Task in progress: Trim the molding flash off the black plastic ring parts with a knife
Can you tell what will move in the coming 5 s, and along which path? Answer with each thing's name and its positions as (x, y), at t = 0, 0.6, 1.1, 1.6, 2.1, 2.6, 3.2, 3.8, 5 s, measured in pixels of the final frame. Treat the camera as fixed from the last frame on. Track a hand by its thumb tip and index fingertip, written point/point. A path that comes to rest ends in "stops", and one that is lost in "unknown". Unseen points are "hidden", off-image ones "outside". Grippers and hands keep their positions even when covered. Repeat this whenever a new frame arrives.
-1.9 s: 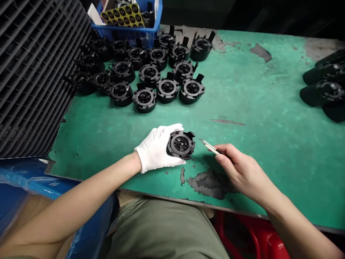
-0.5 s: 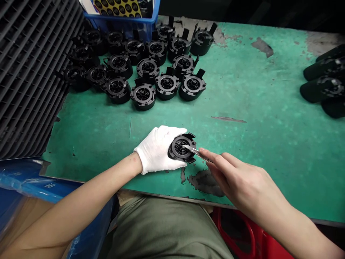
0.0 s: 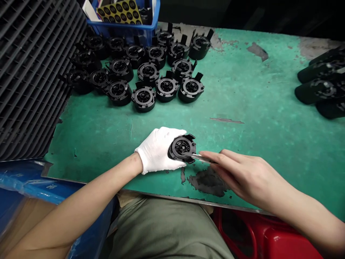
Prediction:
slim metal utility knife: (207, 160) (205, 148) (204, 148) (203, 151) (203, 155) (206, 150) (204, 147) (204, 149) (195, 160)
left hand: (184, 162)/(187, 137) (182, 163)/(185, 131) (183, 163)/(187, 133) (183, 163)/(187, 134) (184, 162)/(187, 135) (185, 174)/(180, 129) (188, 165)/(181, 151) (189, 164)/(182, 151) (195, 161)/(187, 143)
right hand: (216, 166)/(202, 154) (209, 151)/(205, 145) (208, 151)/(204, 146) (210, 157)/(205, 151) (212, 160)/(204, 155) (213, 155)/(207, 149) (210, 149)/(202, 146) (218, 146)/(203, 147) (194, 164)/(187, 148)

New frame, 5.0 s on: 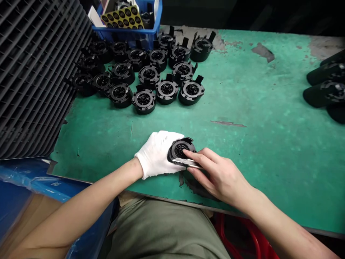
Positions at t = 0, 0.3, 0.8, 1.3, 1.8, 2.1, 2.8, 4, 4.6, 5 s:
black plastic ring part: (181, 151) (181, 152) (183, 151) (196, 155) (201, 157) (201, 157) (202, 157) (197, 154) stops
slim metal utility knife: (193, 164) (197, 170) (197, 170) (214, 162) (221, 176) (217, 174) (219, 180) (218, 178) (214, 176) (212, 176)
left hand: (193, 164)/(186, 145) (197, 170)/(187, 146) (196, 169)/(187, 144) (189, 173)/(177, 146) (214, 173)/(207, 151) (211, 171)/(203, 156) (212, 170)/(205, 155) (203, 171)/(201, 138) (199, 166)/(198, 142) (199, 165)/(199, 142)
right hand: (193, 168)/(185, 152) (197, 167)/(187, 156) (197, 165)/(185, 156) (212, 156)/(202, 148) (213, 171)/(209, 157) (213, 172)/(206, 161) (212, 172)/(206, 155) (211, 173)/(206, 154) (202, 165)/(200, 160) (201, 166)/(200, 154)

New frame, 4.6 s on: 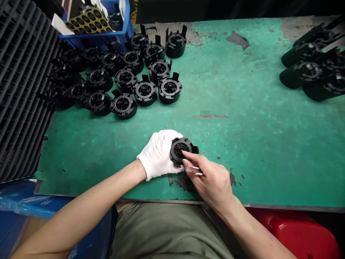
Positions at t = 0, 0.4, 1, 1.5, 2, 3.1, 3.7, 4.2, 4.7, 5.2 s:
slim metal utility knife: (197, 171) (195, 172) (192, 176) (192, 173) (193, 168) (198, 152) (198, 151) (201, 147) (200, 148) (199, 151)
left hand: (185, 163)/(182, 139) (186, 162)/(182, 140) (188, 165)/(181, 140) (193, 172)/(181, 142) (192, 164)/(179, 137) (185, 161)/(173, 140) stops
right hand: (185, 162)/(183, 158) (185, 163)/(182, 152) (188, 170)/(180, 166) (196, 168)/(183, 153) (200, 166)/(185, 153) (198, 156)/(200, 152) (200, 156)/(201, 151) (202, 152)/(199, 146) (201, 153)/(198, 147) (198, 156)/(199, 153)

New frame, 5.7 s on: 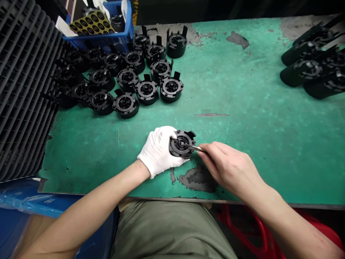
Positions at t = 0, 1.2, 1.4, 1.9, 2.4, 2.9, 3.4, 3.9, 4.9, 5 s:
black plastic ring part: (182, 145) (183, 144) (183, 144) (182, 144) (182, 144) (182, 144) (182, 144) (183, 144) (170, 144) (170, 144)
slim metal utility knife: (202, 150) (200, 144) (200, 140) (200, 142) (205, 145) (200, 150) (198, 151) (211, 145) (191, 136) (189, 134)
left hand: (186, 157)/(176, 138) (187, 156)/(176, 138) (187, 154)/(176, 138) (186, 155)/(175, 138) (187, 156)/(176, 138) (189, 162)/(175, 141) (189, 160)/(174, 140) (191, 163)/(178, 133) (179, 163)/(174, 127) (178, 164)/(173, 127)
right hand: (201, 153)/(201, 151) (200, 145)/(200, 141) (200, 140)/(200, 137) (200, 141)/(200, 138) (205, 150)/(197, 143) (204, 156)/(198, 148) (215, 158)/(199, 149) (212, 150)/(208, 138) (192, 139)/(187, 135) (190, 135)/(186, 134)

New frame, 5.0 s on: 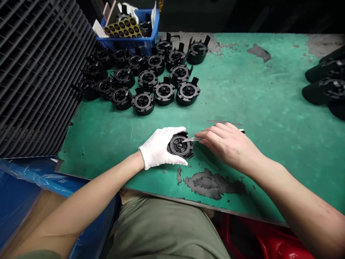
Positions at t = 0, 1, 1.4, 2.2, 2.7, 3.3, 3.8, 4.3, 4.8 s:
black plastic ring part: (181, 145) (181, 145) (181, 146) (181, 145) (181, 146) (180, 145) (189, 161) (188, 157) (187, 156)
slim metal utility knife: (201, 138) (199, 138) (199, 140) (200, 144) (200, 145) (203, 148) (222, 162) (210, 149) (209, 153)
left hand: (187, 166)/(185, 130) (188, 168)/(186, 130) (188, 167)/(186, 130) (188, 168)/(186, 130) (188, 168)/(186, 129) (189, 167)/(185, 127) (188, 180)/(191, 142) (181, 157)/(196, 141) (184, 170)/(198, 143)
right hand: (202, 140)/(198, 138) (203, 138)/(198, 138) (208, 140)/(199, 140) (213, 146)/(199, 145) (210, 150)/(198, 145) (208, 152)/(202, 148) (223, 167)/(220, 161) (218, 152)/(208, 148) (214, 155)/(208, 150)

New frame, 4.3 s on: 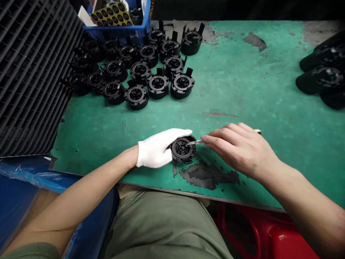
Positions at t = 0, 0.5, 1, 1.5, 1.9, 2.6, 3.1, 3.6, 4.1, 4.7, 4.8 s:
black plastic ring part: (183, 149) (182, 149) (182, 149) (183, 148) (197, 153) (199, 155) (199, 156) (200, 156) (200, 156) (199, 156) (194, 149)
slim metal utility knife: (205, 141) (204, 145) (203, 145) (206, 146) (215, 158) (217, 159) (219, 160) (220, 161) (219, 162) (217, 164) (219, 159)
left hand: (176, 150)/(191, 133) (179, 162)/(192, 135) (178, 161)/(193, 136) (181, 161)/(192, 135) (196, 172)/(186, 152) (203, 171)/(206, 139) (204, 172)/(207, 139) (204, 170)/(207, 140) (205, 169)/(207, 140) (205, 171)/(205, 141) (203, 166)/(197, 138)
right hand: (212, 143)/(202, 140) (208, 146)/(203, 142) (215, 146)/(203, 143) (212, 153)/(207, 148) (216, 166)/(212, 156) (226, 165)/(217, 152) (232, 167)/(220, 154) (238, 171)/(218, 155) (235, 169)/(221, 155) (235, 171)/(219, 158) (230, 167)/(220, 156)

